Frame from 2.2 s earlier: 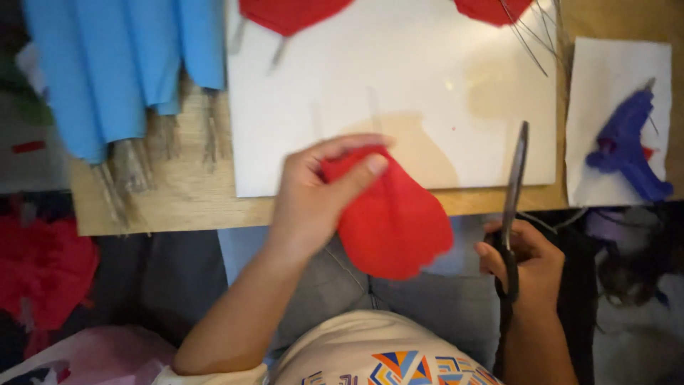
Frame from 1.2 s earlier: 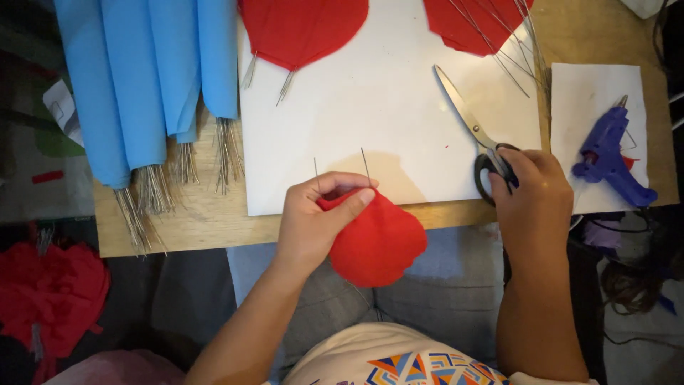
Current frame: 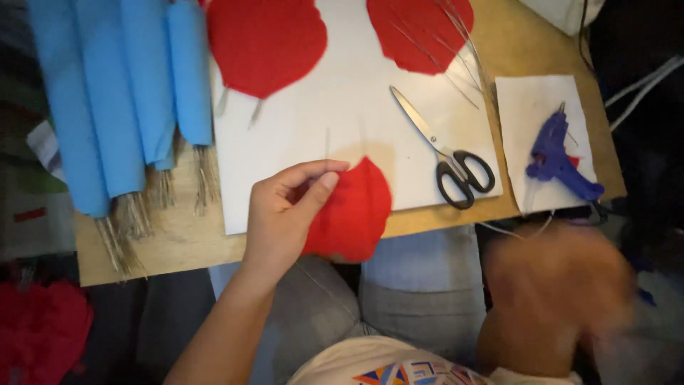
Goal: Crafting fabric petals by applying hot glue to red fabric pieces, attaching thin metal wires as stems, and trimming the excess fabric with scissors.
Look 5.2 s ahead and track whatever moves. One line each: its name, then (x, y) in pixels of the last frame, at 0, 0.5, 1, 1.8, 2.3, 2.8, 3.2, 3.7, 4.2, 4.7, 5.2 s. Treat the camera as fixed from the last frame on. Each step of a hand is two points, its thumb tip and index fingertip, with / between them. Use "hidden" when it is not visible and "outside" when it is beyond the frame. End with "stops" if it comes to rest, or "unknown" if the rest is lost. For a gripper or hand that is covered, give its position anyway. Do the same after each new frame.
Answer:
red fabric petal with wire stems: (348, 212) (355, 228) (396, 252) (393, 179) (367, 183) (386, 176) (388, 187) (406, 237) (408, 244) (402, 239) (396, 228)
left hand: (332, 173)/(343, 164) (368, 172)/(385, 164) (393, 214)/(400, 195) (309, 213)/(383, 206) (328, 224)/(356, 189) (366, 223)/(397, 213) (372, 223)/(381, 204) (377, 251)/(388, 252) (371, 255)/(379, 262) (365, 251)/(381, 248) (352, 240)/(367, 218)

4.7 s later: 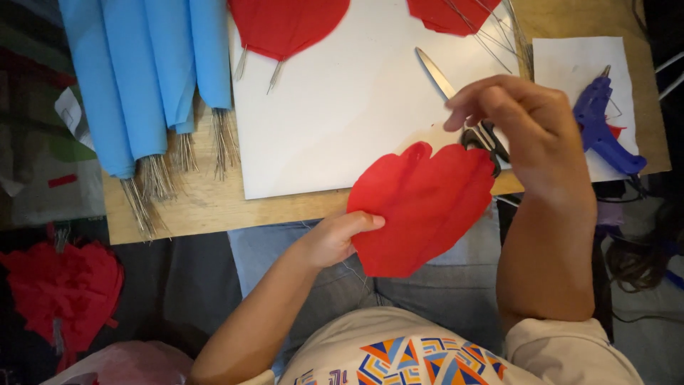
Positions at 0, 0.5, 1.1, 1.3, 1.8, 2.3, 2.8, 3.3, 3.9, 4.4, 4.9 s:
red fabric petal with wire stems: (419, 209) (412, 198) outside outside outside outside (426, 57) (390, 91) (360, 67) outside outside
left hand: (380, 220)/(396, 218) (367, 208)/(383, 187) outside outside outside (349, 61)/(347, 23) (398, 173)/(395, 138) (358, 139)/(355, 114) (315, 101)/(306, 92) outside outside
right hand: (485, 91)/(451, 108) (475, 149)/(472, 150) (510, 154)/(495, 151) (515, 145)/(499, 144) (490, 134)/(476, 132) (484, 92)/(482, 98) (452, 106)/(463, 92) (441, 113)/(443, 92) (400, 70)/(408, 68) outside outside

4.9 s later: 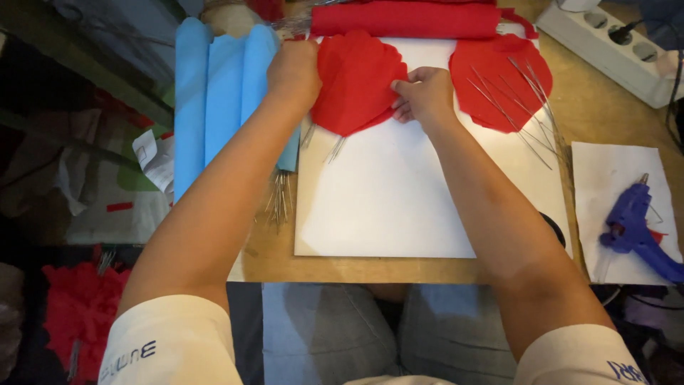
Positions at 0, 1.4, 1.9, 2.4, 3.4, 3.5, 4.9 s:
black-handled scissors: (552, 227) (552, 227) (552, 227) (522, 204) (375, 102) (365, 88) (359, 87)
left hand: (301, 72)/(312, 63) (365, 63)/(366, 33) (373, 57)/(368, 27) (375, 260)/(377, 226) (337, 272)/(329, 253) (333, 273)/(325, 254) (373, 379)/(371, 338)
right hand: (393, 84)/(400, 88) (542, 251)/(542, 233) (562, 260)/(563, 242) (504, 243)/(523, 219) (379, 150)/(391, 107) (363, 132)/(376, 92) unknown

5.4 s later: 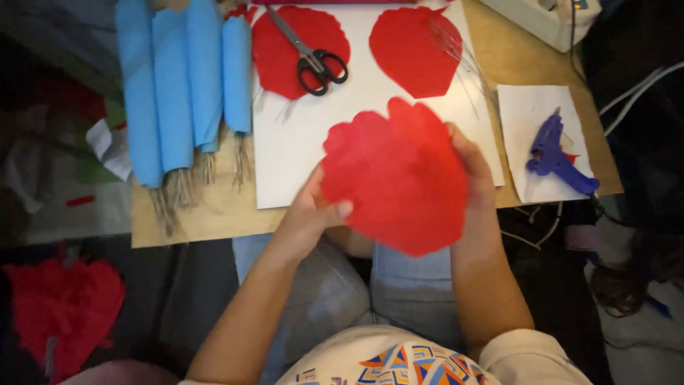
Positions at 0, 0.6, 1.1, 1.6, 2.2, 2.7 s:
plain red fabric petal: (398, 176) (306, 146) (280, 74) (384, 132) (368, 148) (370, 147)
left hand: (359, 205)/(344, 157) (289, 139)/(275, 101) (260, 84)/(235, 25) (360, 110)/(355, 71) (390, 170)/(373, 126) (375, 166)/(355, 119)
right hand: (456, 135)/(446, 141) (458, 304)/(420, 305) (464, 203)/(453, 220) (422, 120)/(434, 82) (378, 143)/(384, 104) (370, 150)/(383, 106)

